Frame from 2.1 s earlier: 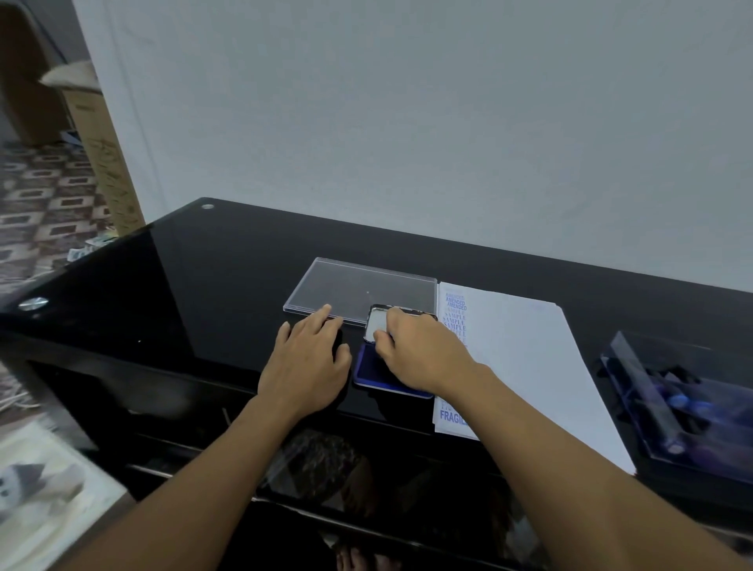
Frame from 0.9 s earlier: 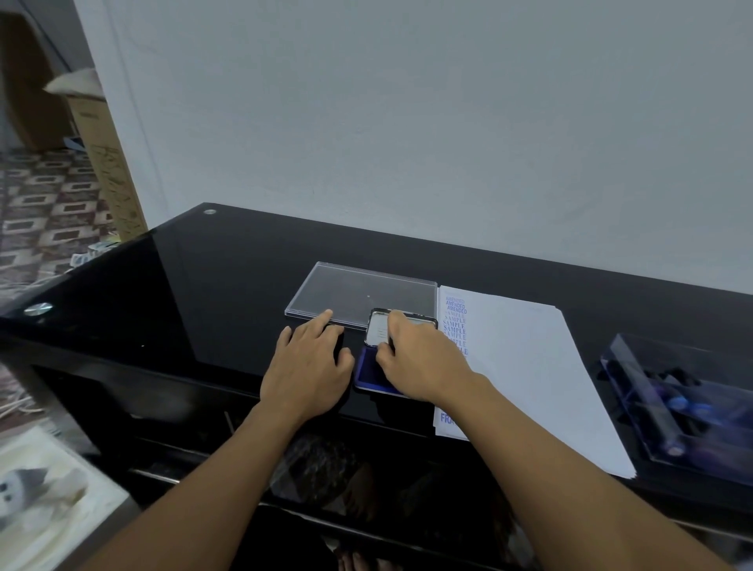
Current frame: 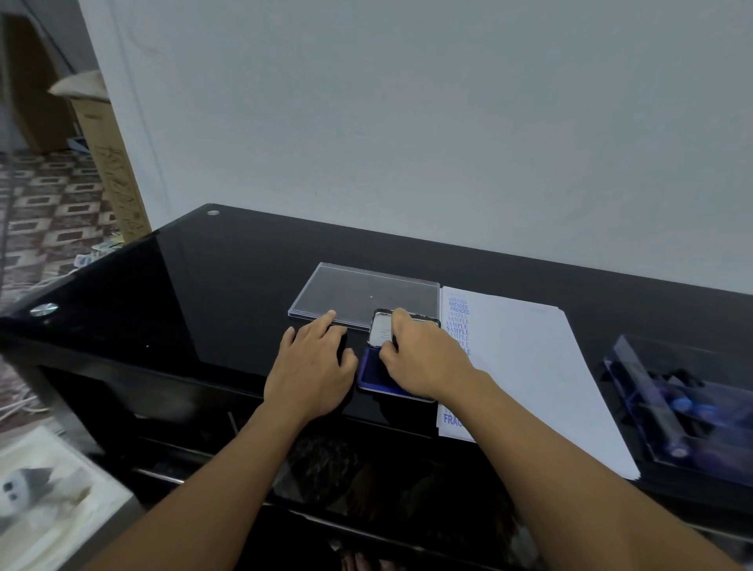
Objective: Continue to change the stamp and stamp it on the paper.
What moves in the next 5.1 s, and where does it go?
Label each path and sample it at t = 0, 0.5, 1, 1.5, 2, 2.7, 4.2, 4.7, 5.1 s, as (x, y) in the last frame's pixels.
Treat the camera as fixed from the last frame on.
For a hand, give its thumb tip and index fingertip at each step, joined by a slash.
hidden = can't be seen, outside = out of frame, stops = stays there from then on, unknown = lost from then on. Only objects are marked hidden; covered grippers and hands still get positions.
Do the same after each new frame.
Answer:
small black rubber stamp with blue top: (394, 345) (394, 350) (394, 350) (394, 348) (403, 329) (497, 286) (477, 295) stops
left hand: (348, 347)/(344, 327) (347, 346)/(345, 327) (347, 347)/(344, 326) (348, 346)/(345, 324) (355, 319)/(348, 289) (446, 277)/(441, 272) (445, 296)/(446, 288) stops
right hand: (388, 338)/(399, 340) (389, 344)/(401, 344) (389, 345)/(399, 343) (389, 342)/(398, 342) (393, 321)/(404, 329) (495, 265)/(501, 275) (475, 279)/(484, 285) stops

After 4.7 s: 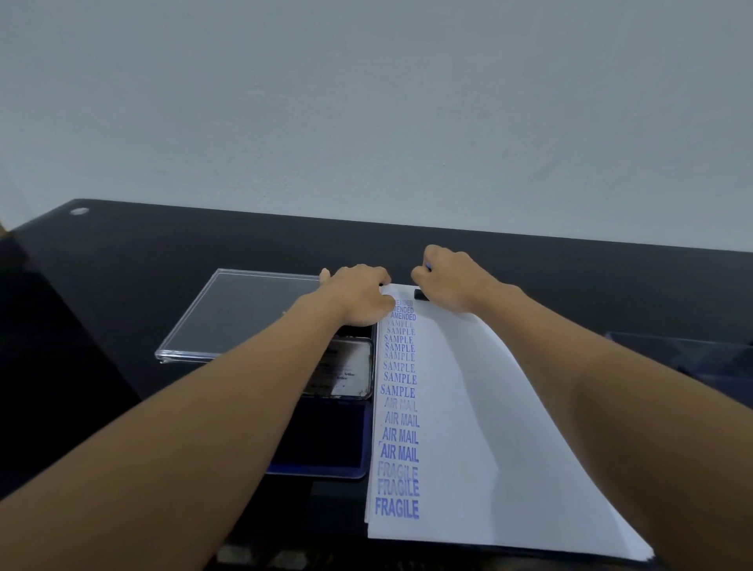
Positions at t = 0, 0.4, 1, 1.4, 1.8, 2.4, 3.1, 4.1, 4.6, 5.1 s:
small black rubber stamp with blue top: (424, 292) (424, 292) (423, 292) (423, 292) (423, 292) (463, 248) (393, 337) hidden hidden hidden
left hand: (385, 296)/(387, 287) (385, 296)/(389, 287) (384, 296)/(388, 287) (386, 296)/(388, 283) (386, 296)/(389, 286) (376, 242)/(376, 224) (267, 362)/(270, 331) (246, 391)/(251, 350) stops
right hand: (421, 271)/(431, 278) (419, 274)/(431, 279) (420, 274)/(430, 280) (419, 270)/(429, 276) (420, 275)/(430, 279) (458, 234)/(469, 245) (383, 317)/(399, 327) (310, 388)/(328, 396) stops

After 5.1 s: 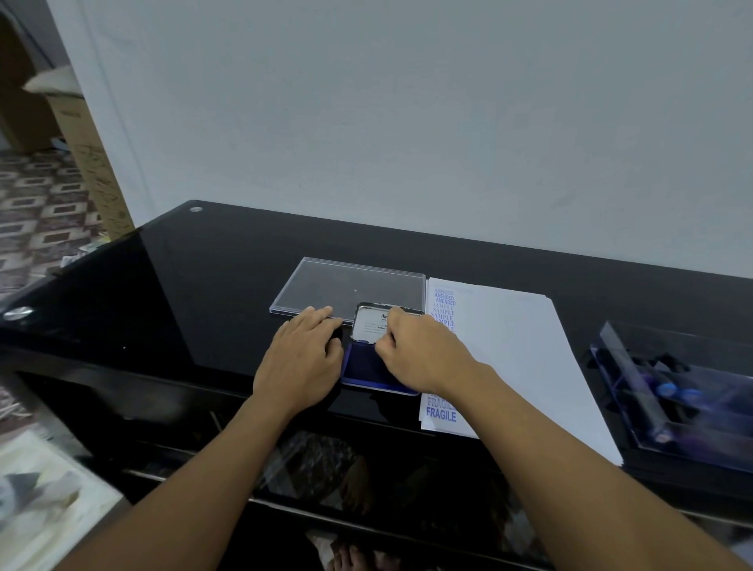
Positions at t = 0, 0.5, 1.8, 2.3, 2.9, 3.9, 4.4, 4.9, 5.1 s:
small black rubber stamp with blue top: hidden hidden hidden hidden hidden (462, 305) (484, 284) (469, 288) (468, 288)
left hand: (333, 336)/(338, 314) (333, 335)/(337, 314) (333, 336)/(337, 314) (333, 336)/(337, 314) (338, 331)/(341, 318) (399, 280)/(403, 268) (432, 274)/(436, 266) (431, 285)/(435, 274) (431, 286)/(434, 274)
right hand: (383, 330)/(394, 338) (383, 330)/(394, 338) (385, 332)/(397, 340) (383, 336)/(396, 340) (386, 337)/(399, 342) (464, 285)/(469, 296) (483, 261)/(483, 272) (463, 267)/(467, 275) (462, 267)/(466, 275)

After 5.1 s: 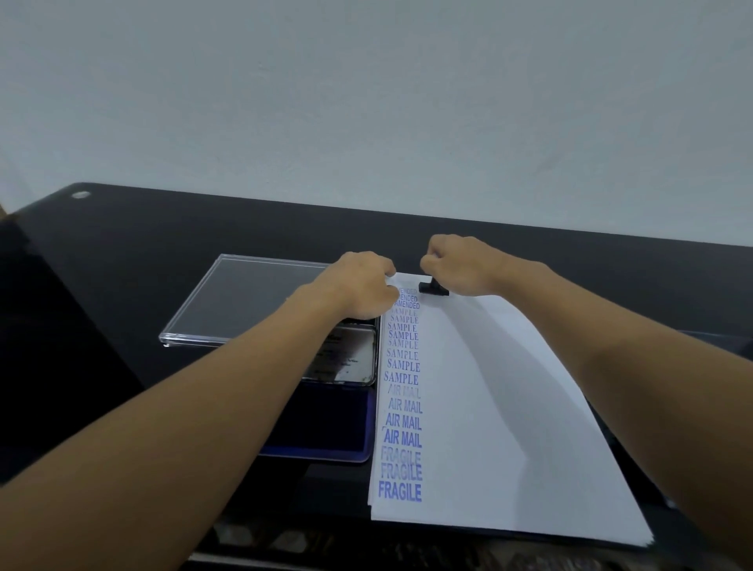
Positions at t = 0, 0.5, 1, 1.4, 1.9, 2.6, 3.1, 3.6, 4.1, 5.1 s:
small black rubber stamp with blue top: (434, 285) (429, 288) (429, 289) (427, 288) (429, 288) (428, 289) (429, 289) (429, 287) (469, 244) (340, 377)
left hand: (388, 286)/(392, 267) (383, 291)/(387, 281) (385, 294)/(388, 276) (387, 294)/(390, 275) (386, 295)/(389, 275) (387, 295)/(389, 276) (389, 295)/(390, 275) (385, 297)/(388, 282) (375, 255)/(376, 236) (246, 367)/(253, 327)
right hand: (426, 258)/(432, 267) (426, 266)/(434, 274) (426, 263)/(436, 274) (428, 271)/(439, 275) (427, 265)/(436, 273) (427, 266)/(436, 274) (426, 267)/(436, 274) (428, 268)/(435, 276) (473, 223)/(472, 235) (335, 355)/(349, 365)

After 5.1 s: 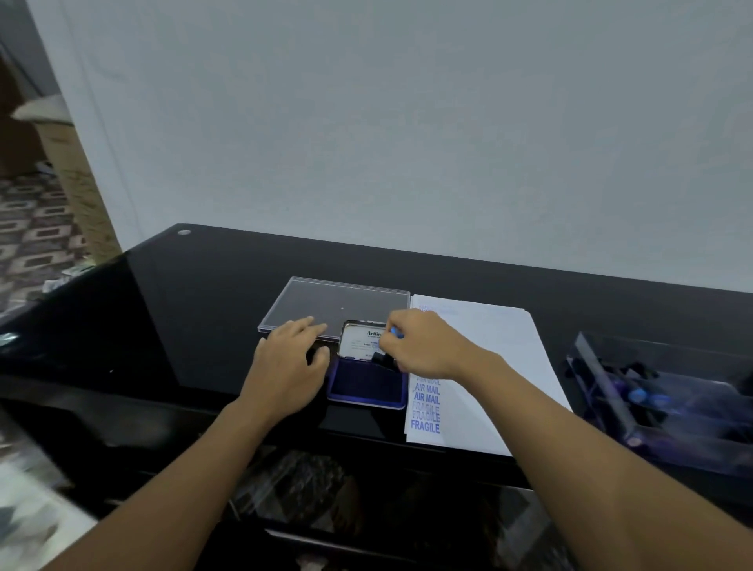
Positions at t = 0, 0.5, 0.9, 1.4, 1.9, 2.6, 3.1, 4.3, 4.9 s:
right hand: (385, 335)/(392, 345) (373, 344)/(385, 353) (371, 349)/(382, 354) (372, 345)/(384, 353) (372, 349)/(384, 355) (371, 350)/(382, 355) (372, 344)/(383, 353) stops

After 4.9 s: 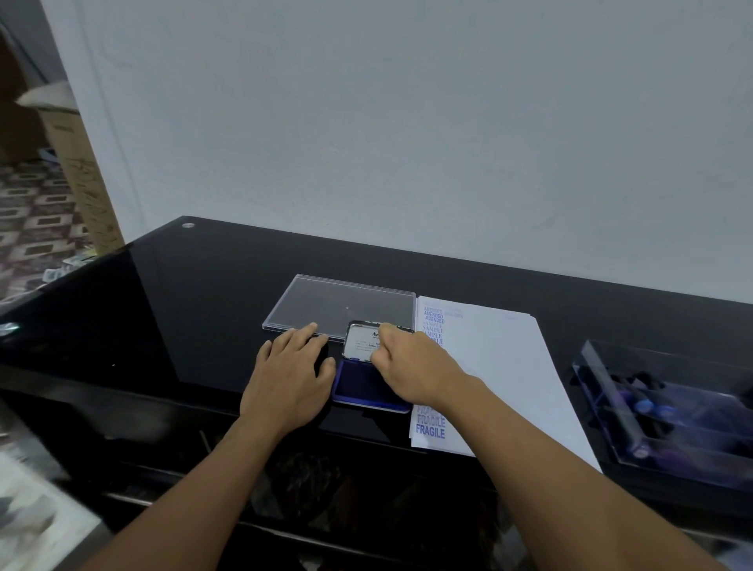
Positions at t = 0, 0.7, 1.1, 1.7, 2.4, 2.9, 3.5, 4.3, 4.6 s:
small black rubber stamp with blue top: hidden hidden hidden hidden (428, 325) (470, 303) (457, 311) (451, 315) (449, 315)
left hand: (329, 354)/(325, 331) (330, 354)/(325, 330) (329, 354)/(325, 331) (328, 352)/(326, 329) (380, 288)/(382, 276) (424, 295)/(427, 289) (425, 311)/(426, 294) (432, 320)/(424, 302) (430, 319)/(425, 299)
right hand: (380, 344)/(391, 355) (379, 345)/(390, 355) (377, 352)/(391, 360) (379, 351)/(391, 359) (424, 304)/(433, 309) (469, 294)/(473, 302) (453, 299)/(460, 303) stops

